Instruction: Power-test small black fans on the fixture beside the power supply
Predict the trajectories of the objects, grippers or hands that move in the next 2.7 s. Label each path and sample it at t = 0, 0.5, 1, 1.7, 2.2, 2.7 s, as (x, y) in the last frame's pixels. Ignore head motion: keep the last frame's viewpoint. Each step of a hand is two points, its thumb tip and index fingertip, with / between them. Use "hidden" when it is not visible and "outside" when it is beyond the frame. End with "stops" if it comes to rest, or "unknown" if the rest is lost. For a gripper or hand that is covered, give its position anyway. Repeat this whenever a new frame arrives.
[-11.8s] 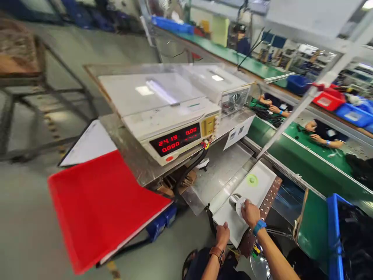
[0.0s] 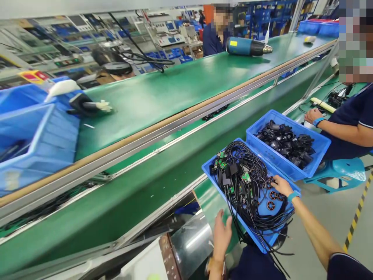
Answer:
left hand: (227, 218)/(223, 211) (230, 205)/(229, 208) (230, 204)/(232, 208) (228, 200)/(222, 196) (224, 204)/(225, 199) (231, 207)/(231, 203)
right hand: (273, 184)/(272, 180) (244, 165)/(245, 159) (276, 183)/(272, 175) (261, 170)/(264, 165) (228, 154)/(236, 158) unknown

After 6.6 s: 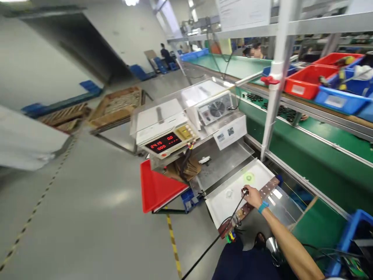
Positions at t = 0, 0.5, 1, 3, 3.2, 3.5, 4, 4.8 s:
small black round fan with black cable: (245, 191) (226, 194) (217, 194) (219, 199) (221, 197) stops
green, yellow and blue test clips: (231, 236) (231, 236) (231, 236) (232, 239) (236, 236) stops
right hand: (245, 196)/(244, 189) (226, 197)/(228, 193) (218, 202)/(220, 208) (221, 249)/(226, 266) (227, 242)/(229, 258) (228, 241)/(229, 255) (227, 242)/(230, 253) (226, 239)/(230, 240)

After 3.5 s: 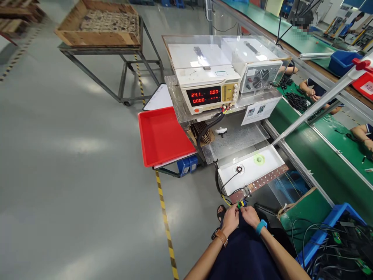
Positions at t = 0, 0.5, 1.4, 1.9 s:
right hand: (243, 206)/(242, 216) (241, 207)/(240, 215) (242, 204)/(243, 206) (240, 205)/(240, 205)

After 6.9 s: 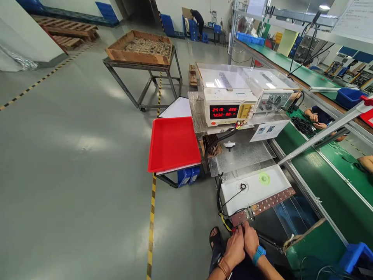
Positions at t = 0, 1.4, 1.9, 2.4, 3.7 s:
left hand: (243, 248)/(242, 225) (244, 229)/(245, 233) (244, 227)/(245, 231) (243, 233)/(243, 230) unknown
right hand: (242, 226)/(242, 227) (247, 222)/(246, 226) (246, 222)/(246, 227) (242, 222)/(244, 226) (256, 193)/(253, 196)

